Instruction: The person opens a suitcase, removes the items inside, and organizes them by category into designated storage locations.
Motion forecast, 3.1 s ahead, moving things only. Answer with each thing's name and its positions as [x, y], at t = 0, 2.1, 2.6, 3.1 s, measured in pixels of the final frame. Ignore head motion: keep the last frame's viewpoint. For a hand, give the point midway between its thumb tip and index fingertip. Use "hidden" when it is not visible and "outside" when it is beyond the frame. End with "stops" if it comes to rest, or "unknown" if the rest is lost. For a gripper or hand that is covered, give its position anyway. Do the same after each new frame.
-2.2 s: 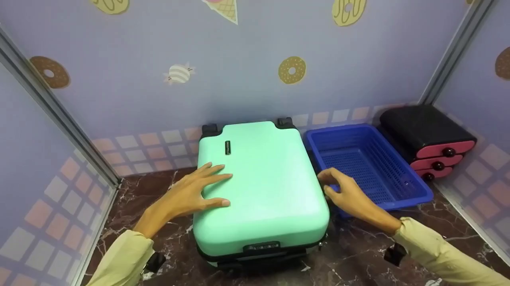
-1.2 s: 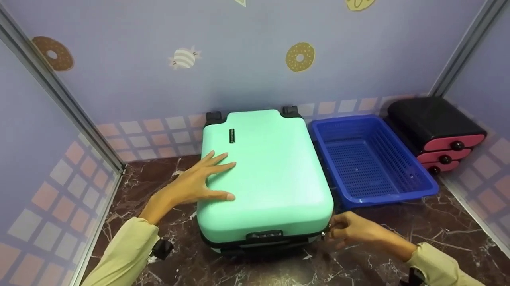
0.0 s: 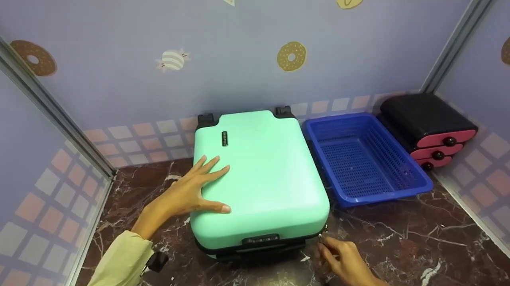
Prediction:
left hand: [226, 184] [192, 215] [186, 219] [200, 124]
right hand: [313, 247] [236, 249] [282, 206] [296, 209]

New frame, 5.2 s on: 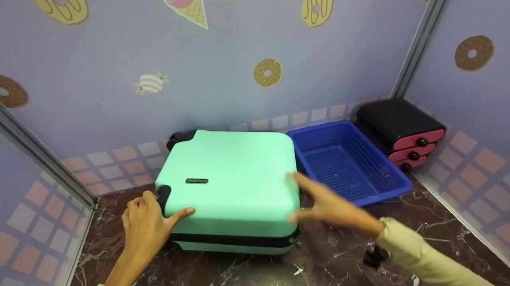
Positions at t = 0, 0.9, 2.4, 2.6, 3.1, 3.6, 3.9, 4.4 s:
mint green suitcase: [231, 189] [240, 180] stops
left hand: [172, 205] [193, 203] [208, 194] [207, 194] [207, 197] [225, 241] [232, 234] [233, 229]
right hand: [283, 192] [290, 175] [265, 231] [250, 236] [226, 241] [267, 179] [274, 173] [274, 174]

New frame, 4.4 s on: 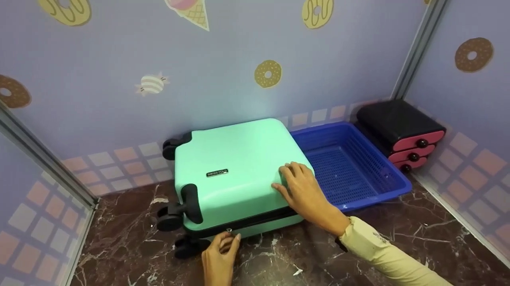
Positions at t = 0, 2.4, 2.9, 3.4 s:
mint green suitcase: [241, 180] [238, 179] [227, 195] hidden
left hand: [233, 229] [176, 197] unknown
right hand: [274, 175] [294, 172] [289, 150] unknown

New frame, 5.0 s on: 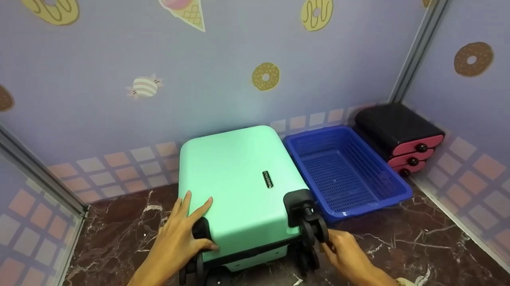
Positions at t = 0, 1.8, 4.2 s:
left hand: [214, 218] [182, 185] [301, 215]
right hand: [316, 241] outside [309, 228]

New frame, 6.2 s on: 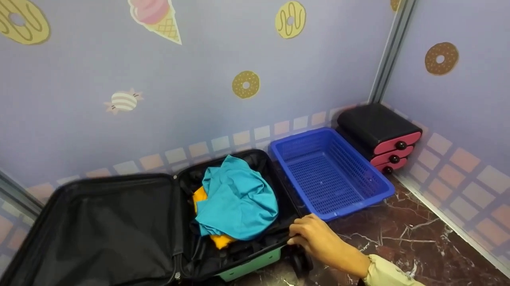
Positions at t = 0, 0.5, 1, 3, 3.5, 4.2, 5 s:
right hand: [288, 238] [294, 234] [285, 192] [263, 150] [264, 174] [267, 175] [263, 184]

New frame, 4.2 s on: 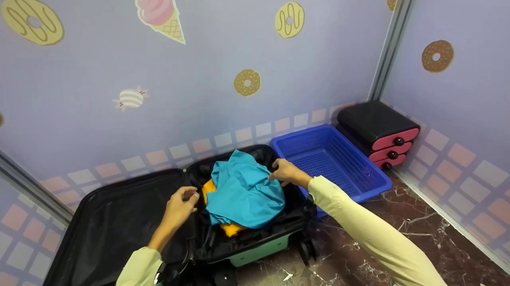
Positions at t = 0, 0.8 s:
left hand: [195, 189] [213, 196]

